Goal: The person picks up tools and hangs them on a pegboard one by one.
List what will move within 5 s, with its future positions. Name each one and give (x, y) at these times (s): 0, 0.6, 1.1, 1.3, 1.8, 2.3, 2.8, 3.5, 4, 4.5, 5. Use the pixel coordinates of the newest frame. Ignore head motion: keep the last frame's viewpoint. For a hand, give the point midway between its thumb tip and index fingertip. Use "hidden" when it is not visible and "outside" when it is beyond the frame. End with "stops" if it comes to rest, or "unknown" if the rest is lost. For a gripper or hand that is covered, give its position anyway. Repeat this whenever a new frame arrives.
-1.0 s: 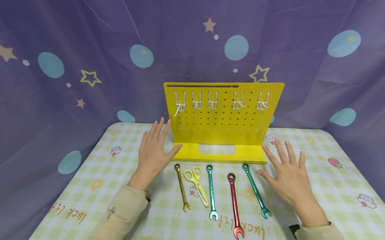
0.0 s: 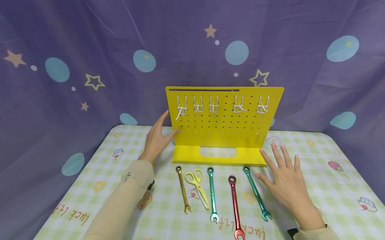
green combination wrench: (256, 193) (256, 193) (256, 193) (256, 193) (256, 193) (256, 193) (256, 192) (255, 191) (257, 189) (259, 179) (259, 170)
right hand: (254, 162) (253, 161) (256, 166) (255, 169) (252, 171) (250, 178) (247, 183) (248, 186) (249, 187) (251, 177) (252, 168)

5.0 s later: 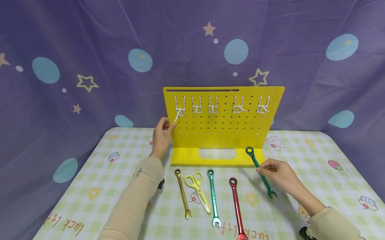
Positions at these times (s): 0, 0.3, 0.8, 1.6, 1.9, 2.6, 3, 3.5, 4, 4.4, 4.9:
green combination wrench: (261, 172) (261, 163) (263, 149) (268, 131) (267, 131) (263, 127) (262, 126) (259, 123) stops
right hand: (253, 170) (254, 161) (257, 148) (262, 129) (262, 129) (259, 125) (258, 123) (255, 122) (259, 125) (255, 138) (249, 159)

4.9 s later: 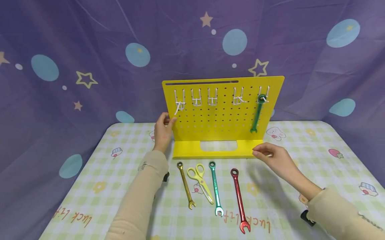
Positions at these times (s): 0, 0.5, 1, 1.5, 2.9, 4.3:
red combination wrench: (239, 199) (239, 199) (239, 199) (239, 200) (247, 196) (244, 172)
right hand: (249, 151) (240, 170) (235, 184) (233, 187) (235, 189) (232, 166)

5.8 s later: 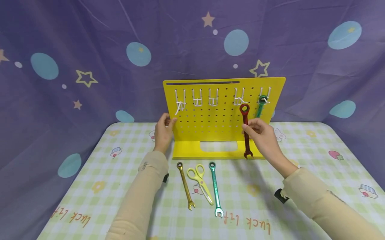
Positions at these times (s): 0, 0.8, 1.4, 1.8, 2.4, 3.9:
red combination wrench: (246, 131) (245, 125) (243, 122) (241, 120) (239, 120) (236, 116)
right hand: (239, 126) (238, 118) (236, 115) (235, 114) (233, 115) (249, 119)

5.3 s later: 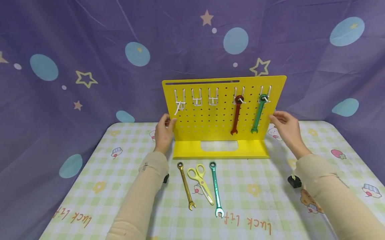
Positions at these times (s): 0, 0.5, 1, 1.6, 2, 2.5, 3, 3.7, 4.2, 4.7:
left hand: (170, 120) (170, 119) (168, 118) (166, 127) (178, 140) (194, 158) (205, 172) (211, 177) (214, 178) (220, 181)

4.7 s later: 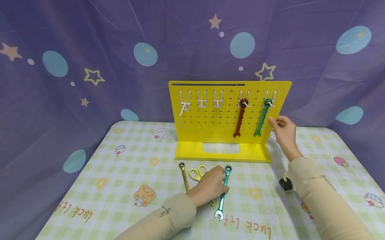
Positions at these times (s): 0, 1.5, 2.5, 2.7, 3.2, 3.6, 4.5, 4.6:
teal-green combination wrench: (224, 193) (227, 183) (218, 157) (218, 154) (219, 141) (219, 132) (216, 123) (216, 121)
left hand: (221, 183) (228, 175) (218, 149) (218, 146) (218, 135) (216, 124) (214, 117) (214, 116)

